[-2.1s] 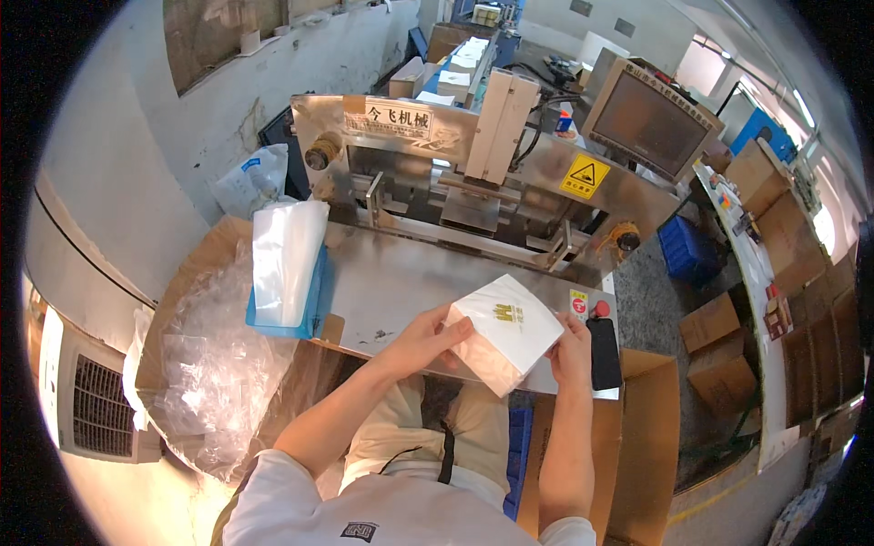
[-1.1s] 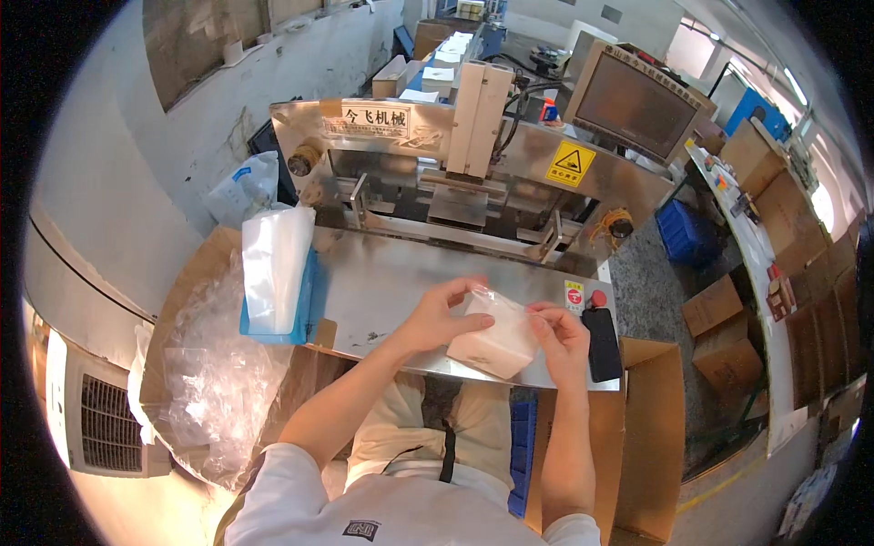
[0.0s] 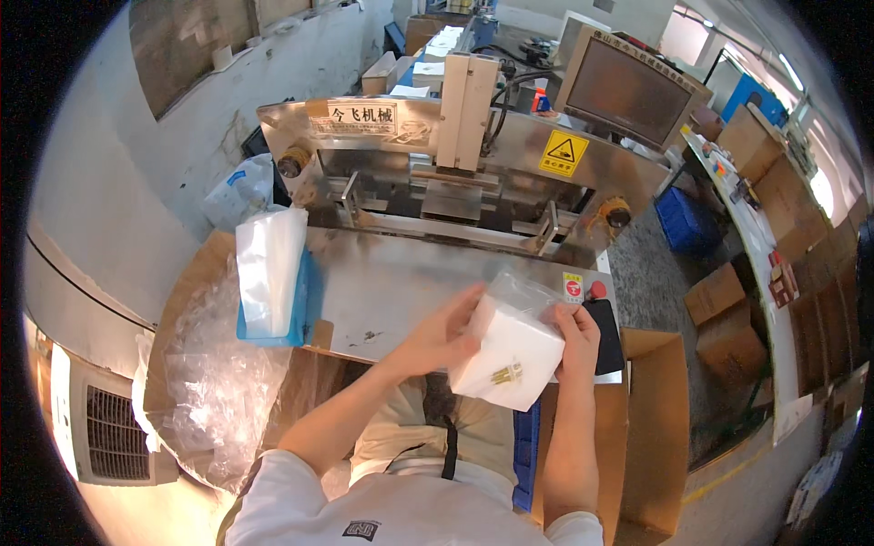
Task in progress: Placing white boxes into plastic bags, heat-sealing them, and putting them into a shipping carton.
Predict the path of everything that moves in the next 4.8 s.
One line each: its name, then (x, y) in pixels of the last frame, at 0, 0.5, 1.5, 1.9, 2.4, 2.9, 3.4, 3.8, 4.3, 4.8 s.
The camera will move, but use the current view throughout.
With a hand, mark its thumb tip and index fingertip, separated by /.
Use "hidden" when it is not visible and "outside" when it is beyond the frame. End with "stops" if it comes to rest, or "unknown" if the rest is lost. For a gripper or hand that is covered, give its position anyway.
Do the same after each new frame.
white box with gold logo in clear wrap: (509, 355) (520, 344) (506, 340) (521, 345) (520, 345) (670, 282) (602, 175) hidden hidden hidden
clear plastic bag: hidden hidden hidden hidden hidden hidden hidden hidden (271, 266) (250, 239)
left hand: (487, 337)/(486, 283) (503, 371)/(500, 312) (473, 316)/(497, 327) (488, 325)/(503, 331) (507, 341)/(507, 324) (500, 369)/(499, 327) (498, 373)/(494, 328) (511, 369)/(503, 333) (255, 253)/(238, 250) (242, 235)/(246, 229)
right hand: (562, 308)/(556, 307) (570, 313)/(559, 312) (582, 336)/(578, 343) (593, 349)/(590, 352) (579, 379)/(573, 348) (683, 300)/(680, 297) (614, 177)/(610, 189) (607, 207)/(603, 210) (670, 333)/(665, 321) (550, 327)/(552, 296)

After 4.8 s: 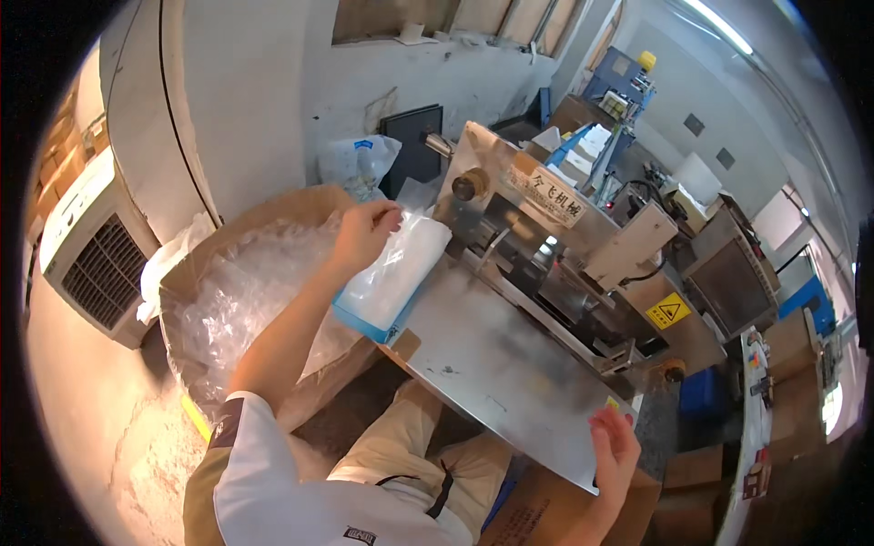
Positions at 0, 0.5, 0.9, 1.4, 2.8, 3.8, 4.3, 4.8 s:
clear plastic bag: (403, 225) (546, 395) (532, 412) (531, 426) (522, 392) (549, 318) (540, 330) (542, 327)
left hand: (400, 217)/(403, 213) (531, 384)/(531, 384) (521, 411)/(539, 383) (517, 418)/(514, 411) (512, 368)/(496, 359) (520, 379)/(524, 353) (519, 401)/(522, 369) (522, 402)/(524, 368)
right hand: (604, 433)/(614, 411) (563, 398)/(566, 397) (548, 424)/(553, 422) (545, 432)/(550, 428) (554, 404)/(553, 402) (561, 319)/(572, 308) stops

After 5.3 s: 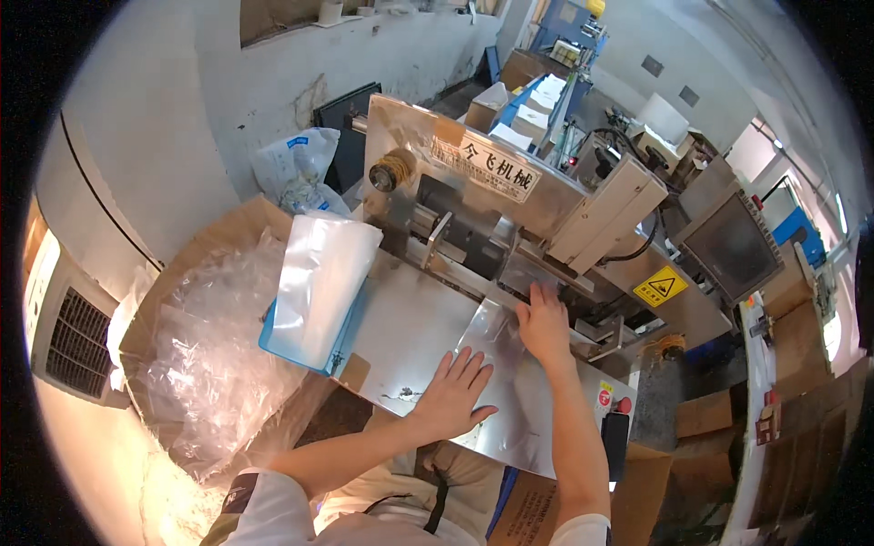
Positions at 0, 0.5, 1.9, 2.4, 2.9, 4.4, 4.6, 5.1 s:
clear plastic bag: (503, 314) (506, 321) (512, 343) (512, 343) (523, 366) (538, 426) (526, 425) (527, 468)
white box with gold logo: hidden hidden (512, 343) (512, 343) (523, 369) (537, 429) (524, 430) (513, 455)
left hand: (498, 410)/(492, 368) (498, 407)/(494, 364) (447, 407)/(437, 371) (455, 362)/(443, 334) (488, 371)/(486, 344) (175, 280)/(161, 264) (208, 347)/(186, 313) (463, 408)/(494, 403)
right hand: (524, 304)/(540, 285) (522, 302)/(538, 285) (527, 428)/(538, 415) (527, 425)/(542, 409) (532, 378)/(548, 359) (539, 436)/(554, 409) (532, 437)/(545, 410) (555, 505)/(572, 465)

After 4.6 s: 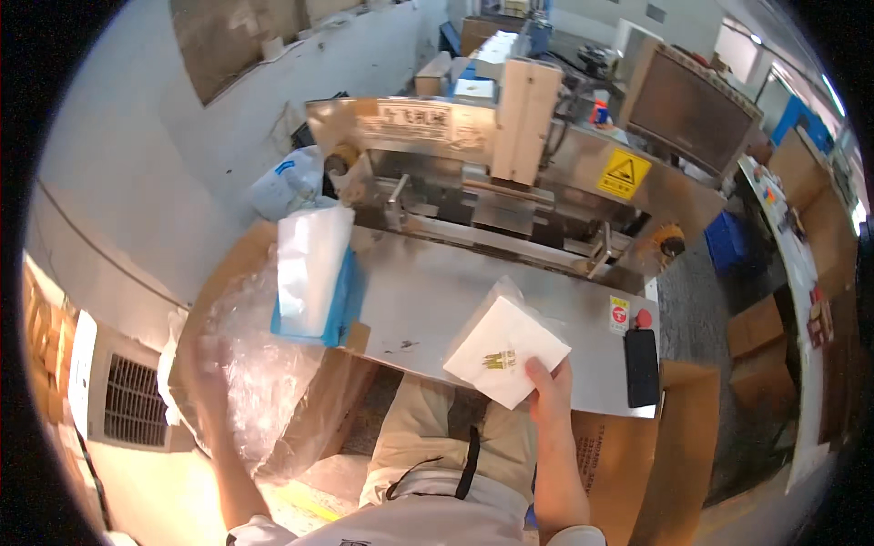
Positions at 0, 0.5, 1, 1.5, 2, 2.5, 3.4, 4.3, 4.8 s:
clear plastic bag: (505, 347) (500, 385) (505, 410) (492, 392) (596, 427) (683, 473) (639, 432) hidden hidden
white box with gold logo: (505, 352) (501, 382) (504, 405) (491, 391) (596, 427) (683, 473) (639, 432) hidden hidden
clear plastic bag: hidden hidden hidden hidden hidden hidden hidden (298, 254) (427, 341)
left hand: (227, 347)/(205, 325) (449, 346)/(487, 339) (470, 353)/(499, 349) (469, 341)/(500, 353) (592, 375)/(582, 360) (556, 388)/(563, 356) (558, 394)/(566, 361) (280, 241)/(272, 232) (434, 362)/(448, 341)
right hand: (527, 363)/(542, 336) (551, 429)/(565, 382) (572, 407)/(574, 402) (621, 439)/(614, 428) (608, 437)/(623, 408) (680, 481)/(677, 481) (649, 449)/(649, 449) (644, 400)/(646, 385) (498, 364)/(518, 324)

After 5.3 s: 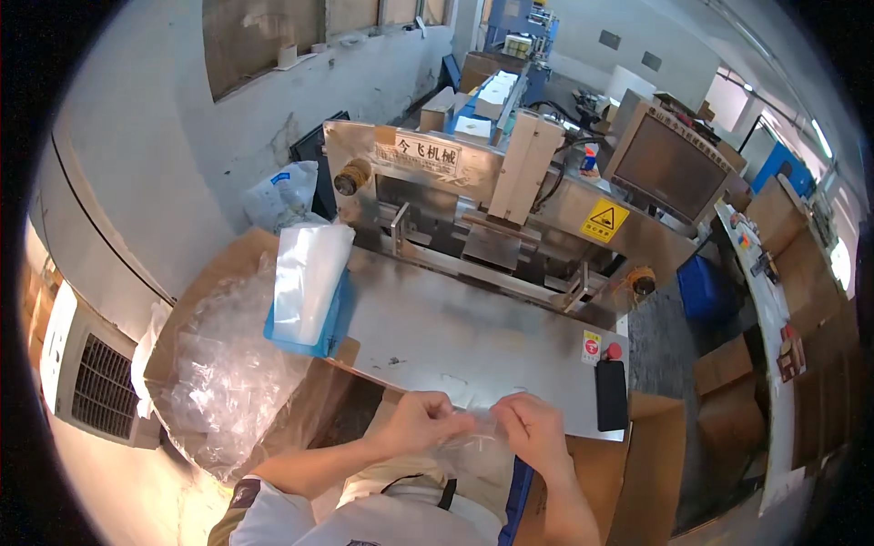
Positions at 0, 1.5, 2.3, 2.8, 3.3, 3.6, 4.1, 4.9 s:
clear plastic bag: (474, 444) (468, 312) (475, 273) (462, 283) (460, 272) (458, 273) (458, 273) (479, 297)
white box with gold logo: hidden hidden hidden hidden hidden (461, 278) (461, 278) (479, 298)
left hand: (473, 414)/(457, 427) (458, 300)/(449, 304) (476, 348)/(469, 319) (477, 361)/(465, 327) (477, 361)/(462, 326) (460, 347)/(436, 311) (451, 344)/(427, 310) (465, 292)/(461, 288)
right hand: (496, 419)/(503, 413) (509, 318)/(514, 318) (497, 270)/(508, 252) (497, 267)/(513, 249) (505, 260)/(520, 240) (526, 355)/(535, 334) (530, 390)/(540, 369) (501, 314)/(512, 306)

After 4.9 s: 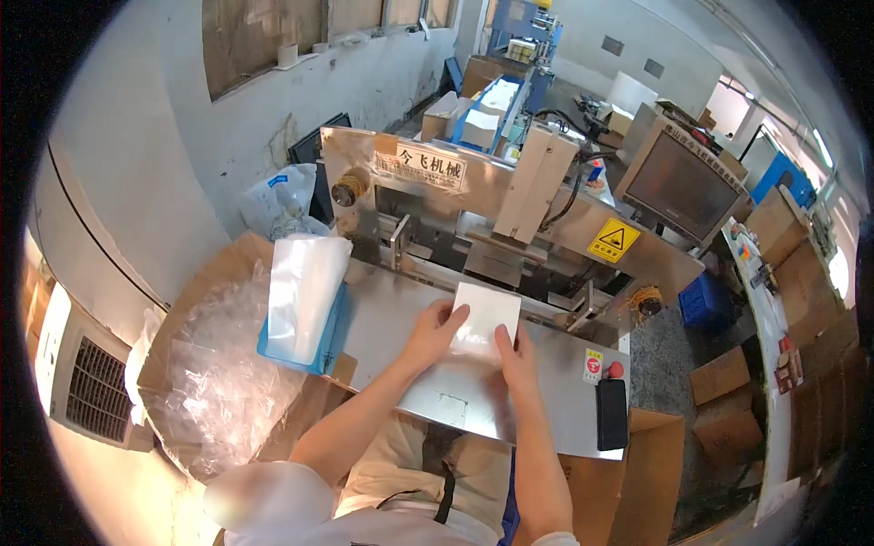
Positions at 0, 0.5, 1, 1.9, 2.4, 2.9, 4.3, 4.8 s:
clear plastic bag: (483, 322) (492, 363) (531, 379) (475, 379) (521, 434) (530, 443) (588, 517) (596, 511)
white box with gold logo: (483, 322) (491, 364) (529, 380) (474, 379) (520, 433) (528, 443) (588, 517) (596, 511)
left hand: (467, 310)/(462, 304) (459, 277)/(461, 279) (505, 313)/(493, 314) (316, 388)/(325, 375) (478, 379)/(511, 388) (511, 418)/(509, 402) (529, 424)/(541, 390) (527, 428)/(540, 392)
right hand: (503, 332)/(514, 322) (491, 400)/(532, 346) (514, 421)/(552, 378) (484, 402)/(519, 367) (569, 438)/(567, 416) (556, 441)/(574, 420) (571, 518)/(582, 500) (578, 482)/(580, 472)

